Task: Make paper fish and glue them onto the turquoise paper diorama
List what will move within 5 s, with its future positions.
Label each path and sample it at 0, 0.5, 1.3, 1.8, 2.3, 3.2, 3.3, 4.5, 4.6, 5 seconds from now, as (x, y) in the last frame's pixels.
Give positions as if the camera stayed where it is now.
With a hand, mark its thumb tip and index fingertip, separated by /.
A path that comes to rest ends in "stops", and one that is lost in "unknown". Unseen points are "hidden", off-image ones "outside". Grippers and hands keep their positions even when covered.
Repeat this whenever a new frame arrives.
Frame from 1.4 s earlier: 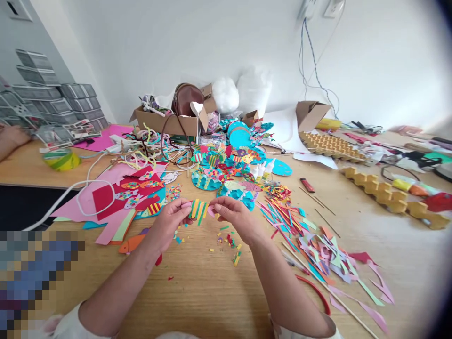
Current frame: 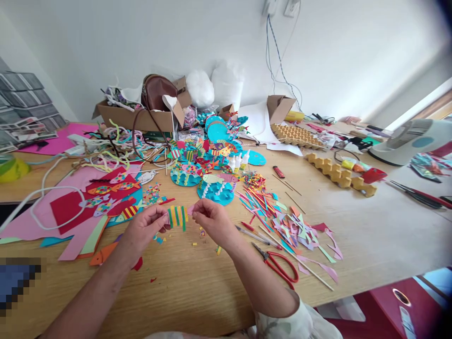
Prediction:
pink paper fish with yellow and green stripes: (177, 217) (168, 209) (168, 208) (179, 207) (188, 208) (168, 211) (172, 213) (178, 219) stops
red-handled scissors: (273, 261) (273, 261) (257, 251) (212, 224) (204, 216) (215, 223) (212, 226) (201, 225) (201, 225) (215, 237)
left hand: (174, 216)/(171, 219) (165, 217)/(161, 215) (175, 218)/(173, 212) (185, 218)/(178, 206) (185, 222)/(176, 207) (176, 210)/(171, 211) (179, 212)/(172, 212) (179, 219)/(174, 214) (178, 218)/(173, 215) (173, 216)/(170, 211)
right hand: (192, 214)/(190, 215) (290, 272)/(283, 268) (248, 260)/(248, 258) (200, 232)/(206, 226) (191, 222)/(201, 218) (201, 226)/(210, 221) (197, 229)/(205, 222) (195, 228)/(199, 223) (194, 227)/(200, 219) (207, 228)/(213, 232)

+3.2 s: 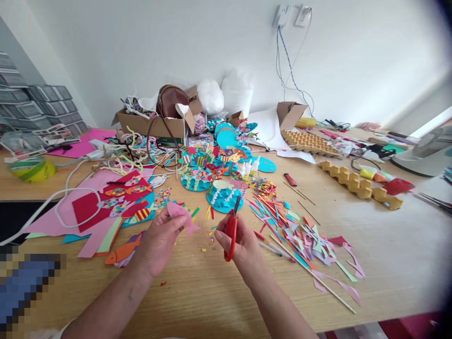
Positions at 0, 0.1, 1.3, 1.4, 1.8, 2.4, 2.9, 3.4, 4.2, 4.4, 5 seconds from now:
pink paper fish with yellow and green stripes: (181, 216) (185, 218) (191, 224) (191, 223) (192, 223) (193, 215) (196, 218) (198, 220) (198, 222) (198, 223) (198, 226)
red-handled scissors: (232, 231) (228, 233) (218, 231) (219, 231) (230, 243) (227, 253) (227, 256) (227, 257) stops
left hand: (189, 215)/(184, 216) (192, 217)/(185, 216) (192, 224)/(187, 218) (191, 223)/(186, 220) (188, 221)/(184, 215) (194, 212)/(188, 210) (196, 216)/(191, 214) (200, 218)/(192, 216) (198, 220)/(192, 218) stops
right hand: (213, 232)/(221, 228) (209, 235)/(217, 228) (207, 234)/(211, 229) (206, 232)/(212, 225) (219, 234)/(224, 239) (211, 248)/(216, 262) (210, 247)/(214, 262) (212, 250)/(217, 266) (211, 253)/(223, 269) (211, 253)/(219, 268) (212, 254)/(218, 270)

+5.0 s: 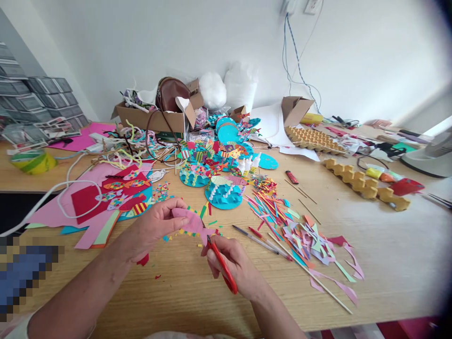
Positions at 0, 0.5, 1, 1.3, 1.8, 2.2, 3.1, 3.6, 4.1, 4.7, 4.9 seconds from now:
pink paper fish with yellow and green stripes: (191, 221) (192, 220) (193, 221) (193, 222) (194, 227) (195, 228) (196, 235) (198, 235) (198, 237) (197, 241) (198, 242)
red-handled scissors: (218, 257) (218, 257) (218, 258) (218, 259) (219, 258) (219, 259) (223, 261) (224, 260) (225, 262) (225, 265) (226, 266)
left hand: (191, 219)/(188, 216) (191, 217)/(185, 217) (190, 218)/(187, 215) (192, 220)/(186, 218) (193, 222)/(188, 221) (192, 224)/(187, 223) (196, 231)/(190, 232) (197, 233)/(192, 233) (198, 233)/(191, 233) (196, 237)/(189, 236) (194, 239)/(190, 239)
right hand: (205, 250)/(211, 265) (204, 250)/(210, 263) (205, 250)/(212, 264) (205, 251)/(211, 265) (204, 252)/(212, 264) (206, 252)/(217, 267) (210, 255)/(218, 270) (211, 255)/(221, 270) (210, 258)/(224, 271) (211, 265)/(230, 273) (211, 266)/(229, 273)

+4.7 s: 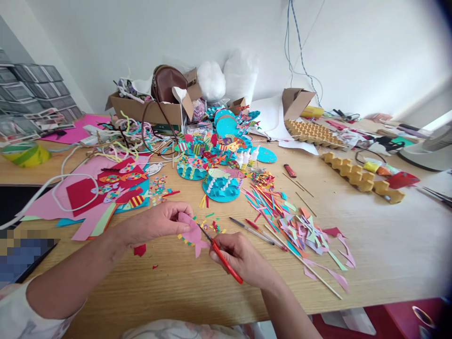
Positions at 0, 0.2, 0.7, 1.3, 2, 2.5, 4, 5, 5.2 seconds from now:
pink paper fish with yellow and green stripes: (193, 232) (193, 233) (194, 235) (196, 238) (199, 237) (199, 236) (197, 216) (205, 228) (205, 228)
red-handled scissors: (221, 255) (222, 256) (222, 254) (223, 255) (223, 254) (224, 254) (238, 226) (233, 240) (233, 241)
left hand: (192, 228)/(185, 228) (190, 230)/(186, 230) (192, 233)/(188, 232) (193, 237)/(190, 234) (196, 235)/(194, 233) (196, 236)/(193, 232) (193, 217)/(191, 216) (202, 220)/(199, 226) (203, 223)/(199, 228)
right hand: (207, 255)/(225, 262) (207, 256)/(224, 263) (206, 254)/(225, 264) (209, 256)/(226, 263) (208, 252)/(222, 264) (209, 253)/(225, 264) (225, 220)/(225, 225) (221, 239)/(236, 248) (221, 239)/(237, 250)

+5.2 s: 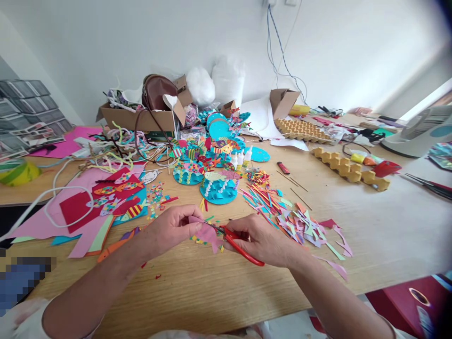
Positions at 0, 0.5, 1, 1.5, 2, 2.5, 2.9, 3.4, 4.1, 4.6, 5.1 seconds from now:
pink paper fish with yellow and green stripes: (206, 233) (207, 236) (208, 237) (203, 216) (204, 217) (201, 227) (182, 207) (189, 209) (194, 213) (196, 213) (195, 216)
red-handled scissors: (234, 242) (234, 244) (234, 244) (240, 220) (232, 215) (212, 215) (222, 237) (218, 244) stops
left hand: (203, 227)/(199, 233) (203, 230)/(200, 236) (205, 231)/(202, 238) (196, 213)/(197, 214) (197, 220)/(199, 218) (201, 230)/(201, 233) (191, 213)/(189, 212) (200, 215)/(197, 217) (206, 218)/(204, 220) (208, 220)/(206, 220) (205, 223)/(203, 226)
right hand: (222, 242)/(238, 251) (222, 247)/(239, 253) (223, 247)/(241, 253) (227, 230)/(228, 218) (212, 219)/(220, 210) (208, 222)/(212, 219) (212, 232)/(217, 237) (208, 236)/(216, 246) (206, 234)/(218, 246) (207, 235)/(217, 248) (209, 238)/(218, 252)

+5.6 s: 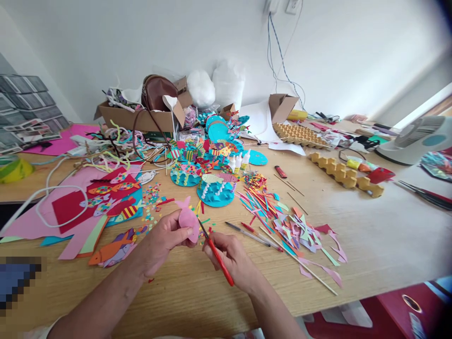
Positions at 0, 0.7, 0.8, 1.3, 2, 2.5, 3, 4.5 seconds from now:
pink paper fish with yellow and green stripes: (188, 221) (191, 225) (192, 226) (192, 226) (193, 228) (194, 229) (190, 235) (188, 232)
left hand: (197, 231)/(194, 235) (201, 233)/(196, 237) (202, 234)/(196, 238) (202, 234)/(197, 237) (202, 236)/(198, 239) (203, 237)/(199, 241) (200, 243)/(197, 249) (195, 240)/(191, 242)

